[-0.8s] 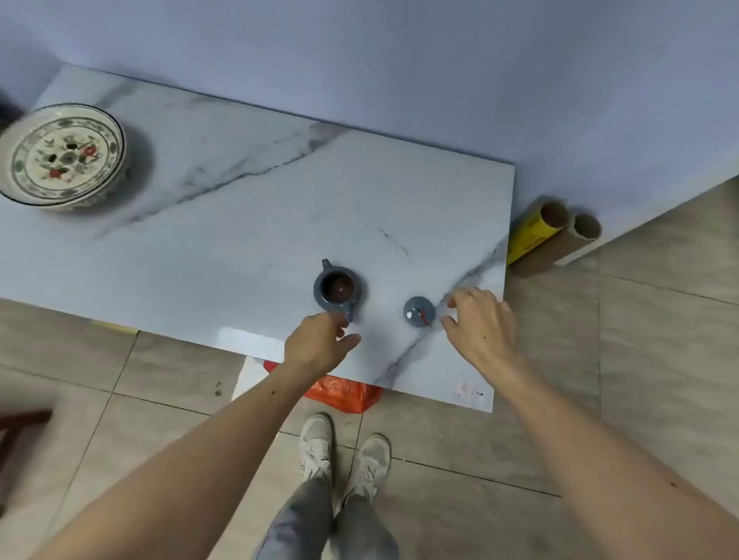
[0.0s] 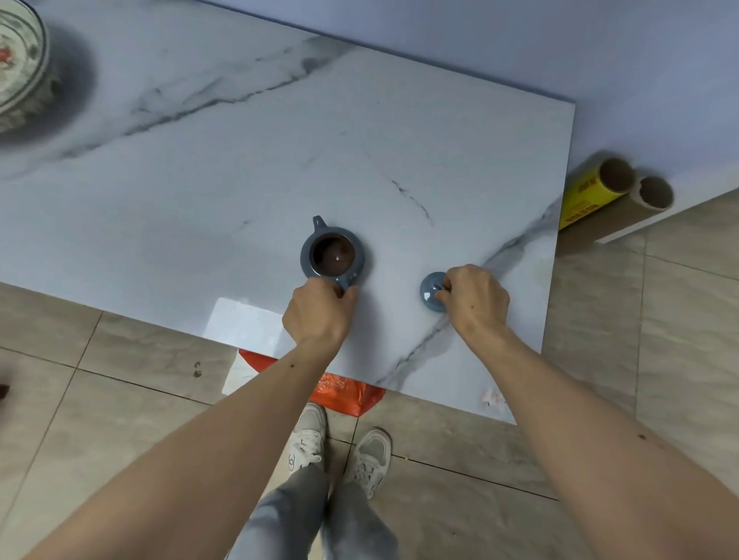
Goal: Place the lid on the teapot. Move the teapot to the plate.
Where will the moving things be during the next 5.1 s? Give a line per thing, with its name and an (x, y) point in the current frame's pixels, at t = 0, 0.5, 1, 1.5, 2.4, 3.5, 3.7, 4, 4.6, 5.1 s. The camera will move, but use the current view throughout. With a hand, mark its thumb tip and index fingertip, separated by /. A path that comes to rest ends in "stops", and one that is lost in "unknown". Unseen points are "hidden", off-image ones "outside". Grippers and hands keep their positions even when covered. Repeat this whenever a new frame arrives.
blue-gray ceramic teapot: (333, 255) (343, 255) (341, 257) (338, 257) (340, 257) (336, 244) (308, 229) (233, 203) (39, 141) outside
blue-gray teapot lid with red cord: (436, 291) (417, 284) (355, 245) (340, 252) (339, 254) (335, 237) (305, 221) (225, 192) (14, 125) outside
left hand: (348, 288)/(342, 309) (335, 284)/(329, 296) (338, 287)/(335, 309) (339, 291)/(336, 307) (352, 294)/(350, 301) (309, 274)/(301, 264) (283, 262)/(276, 251) (205, 242)/(202, 233) (6, 195)/(18, 190) outside
right hand: (449, 291)/(453, 294) (434, 278)/(435, 286) (366, 232)/(373, 233) (355, 240)/(357, 247) (347, 260)/(349, 246) (352, 269)/(353, 279) (328, 253)/(330, 262) (260, 226)/(261, 237) (75, 167)/(74, 179) outside

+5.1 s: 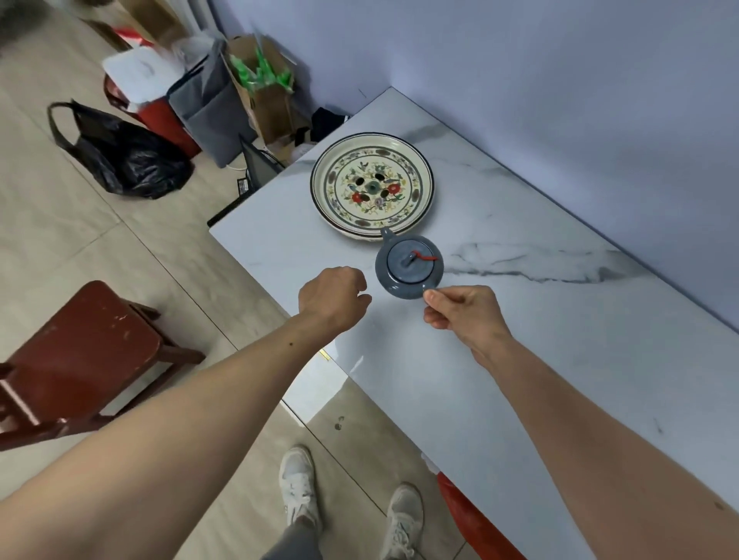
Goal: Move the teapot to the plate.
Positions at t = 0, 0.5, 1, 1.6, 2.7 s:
blue-gray ceramic teapot: (409, 267) (376, 214) (370, 178) stops
blue-gray teapot lid with red cord: (411, 261) (378, 207) (374, 172) stops
left hand: (365, 290)/(362, 283) (337, 234)/(336, 228) (331, 189)/(334, 191) (329, 175)/(331, 176) (335, 183)/(336, 184)
right hand: (425, 293)/(424, 303) (389, 236)/(386, 246) (379, 201)/(375, 205) (371, 191)/(368, 205) (371, 197)/(364, 198)

